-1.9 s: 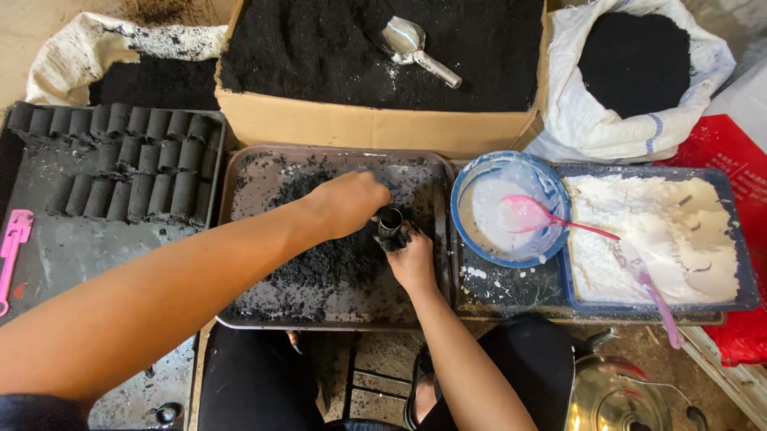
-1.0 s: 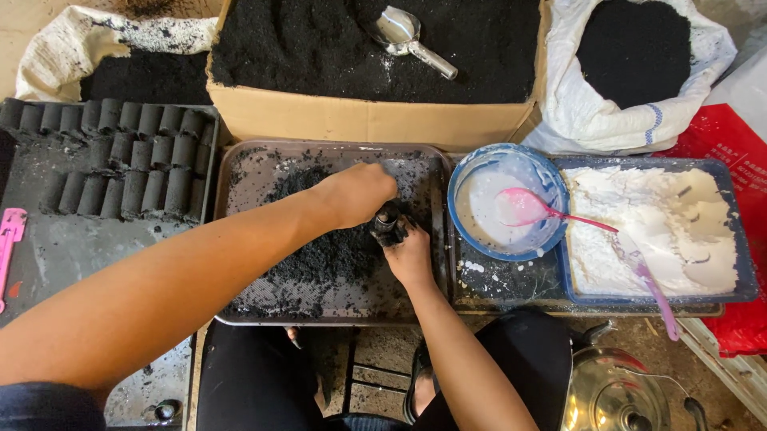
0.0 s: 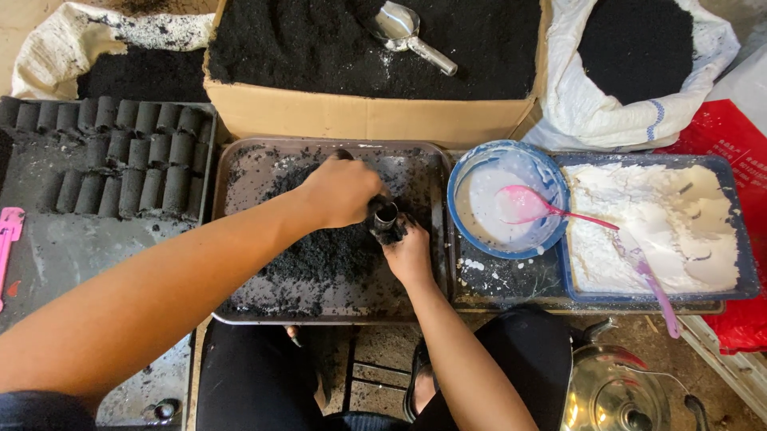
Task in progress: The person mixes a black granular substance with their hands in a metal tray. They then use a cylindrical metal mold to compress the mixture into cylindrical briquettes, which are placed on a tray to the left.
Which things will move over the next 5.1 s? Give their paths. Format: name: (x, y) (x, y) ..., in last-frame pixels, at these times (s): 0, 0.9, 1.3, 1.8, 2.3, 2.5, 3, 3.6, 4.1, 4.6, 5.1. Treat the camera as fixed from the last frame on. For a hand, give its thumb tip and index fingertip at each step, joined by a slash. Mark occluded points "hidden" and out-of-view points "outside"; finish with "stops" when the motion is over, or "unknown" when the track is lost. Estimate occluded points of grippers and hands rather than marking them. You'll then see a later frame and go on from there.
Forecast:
cylindrical metal mold: (386, 217) (387, 215) (386, 215) (385, 215) (387, 216) (386, 215) (386, 215) (386, 218) (385, 214) (384, 213) (369, 217)
left hand: (365, 202)/(367, 202) (354, 277)/(362, 242) (331, 248)/(347, 241) (359, 208)/(374, 203) (370, 196)/(371, 203) (368, 193)/(370, 198) (368, 196)/(368, 201) (370, 212)/(371, 211) (374, 237)/(377, 208) (378, 227)/(374, 212) (373, 229)/(378, 210)
right hand: (383, 229)/(387, 220) (382, 230)/(383, 215) (384, 231)/(386, 216) (384, 230)/(388, 216) (383, 227)/(389, 220) (385, 228)/(393, 221) (385, 230)/(390, 220) (382, 227)/(388, 215) (374, 231)/(385, 217) (381, 234)/(383, 230) (366, 216)/(374, 207)

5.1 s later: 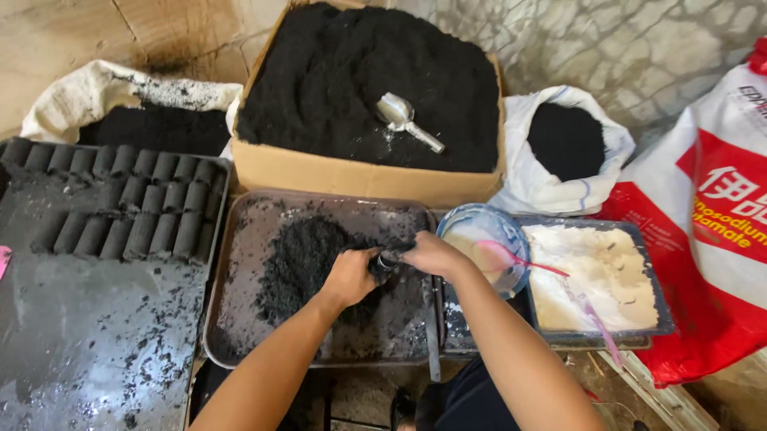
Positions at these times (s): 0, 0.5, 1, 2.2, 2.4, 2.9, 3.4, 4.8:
left hand: (383, 274)/(386, 258) (377, 274)/(385, 260) (372, 273)/(378, 267) (373, 276)/(372, 273) (371, 280)/(363, 282) (358, 287)/(362, 282) (341, 274)/(362, 258) (345, 301)/(308, 247)
right hand: (392, 260)/(393, 254) (388, 266)/(401, 237) (391, 258)/(397, 247) (389, 250)/(391, 255) (385, 254)/(391, 258) (407, 294)/(402, 269) (400, 278)/(407, 253) (386, 282)/(392, 269)

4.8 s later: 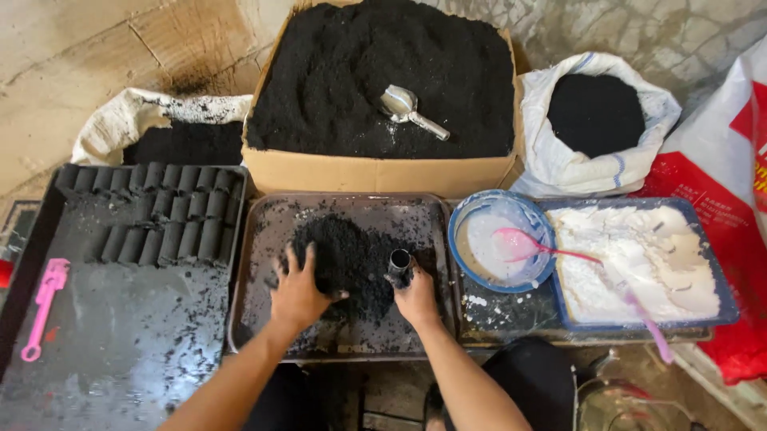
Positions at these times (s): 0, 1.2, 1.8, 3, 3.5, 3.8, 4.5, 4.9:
left hand: (348, 296)/(311, 244) (333, 288)/(343, 276) (362, 244)/(372, 231) (391, 246)/(395, 247) (396, 249)/(403, 252) (388, 252)/(406, 234) (365, 291)/(382, 274) (355, 306)/(370, 287)

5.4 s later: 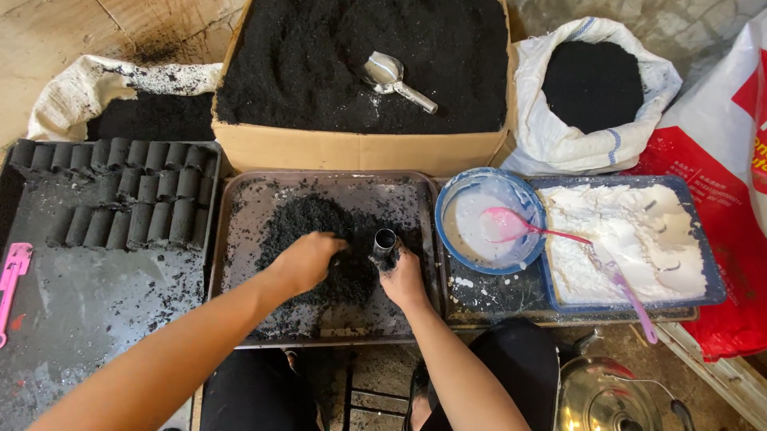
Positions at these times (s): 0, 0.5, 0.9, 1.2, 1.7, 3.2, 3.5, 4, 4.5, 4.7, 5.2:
left hand: (333, 260)/(344, 253) (357, 226)/(365, 222) (372, 223)/(375, 223) (374, 228)/(375, 229) (368, 229)/(368, 233) (369, 232)/(407, 217) (369, 232)/(393, 228) (352, 234)/(378, 202) (352, 278)/(361, 241) (351, 278)/(360, 241) (329, 293)/(345, 264)

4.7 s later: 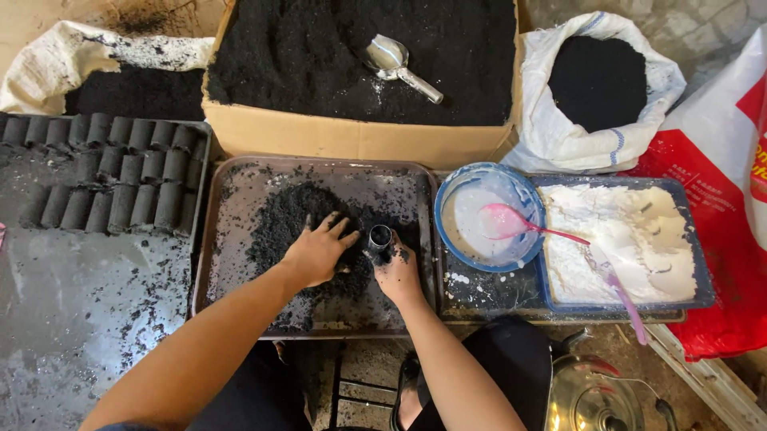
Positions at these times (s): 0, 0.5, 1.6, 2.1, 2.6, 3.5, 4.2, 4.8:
left hand: (347, 271)/(357, 234) (324, 287)/(341, 257) (361, 224)/(364, 227) (368, 223)/(369, 230) (356, 227)/(383, 218) (386, 262)/(414, 249) (381, 262)/(376, 206) (374, 248)/(385, 223)
right hand: (378, 249)/(376, 236) (379, 249)/(377, 240) (380, 256)/(380, 247) (388, 249)/(381, 248) (373, 259)/(376, 254) (379, 245)/(374, 244) (381, 252)/(378, 259) (374, 261)/(380, 251)

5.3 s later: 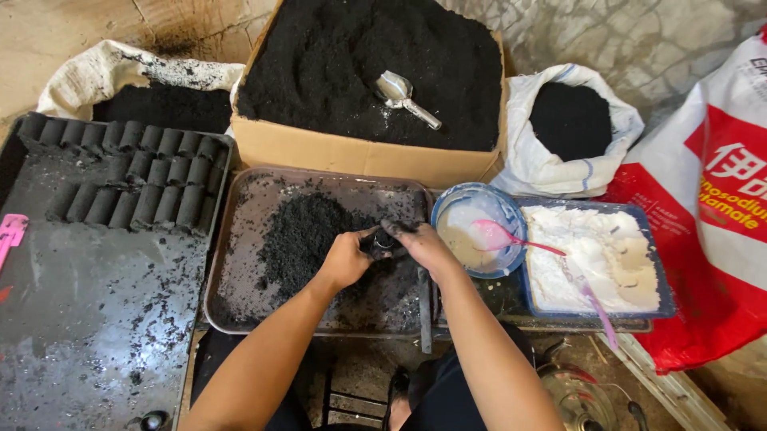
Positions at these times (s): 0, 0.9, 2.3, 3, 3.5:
left hand: (384, 254)/(390, 236) (382, 249)/(381, 233) (300, 285)/(314, 243) (390, 255)/(384, 228) (389, 253)/(386, 227)
right hand: (376, 218)/(391, 222) (388, 242)/(406, 229) (403, 234)/(406, 231) (411, 277)/(409, 275) (439, 313)/(418, 293)

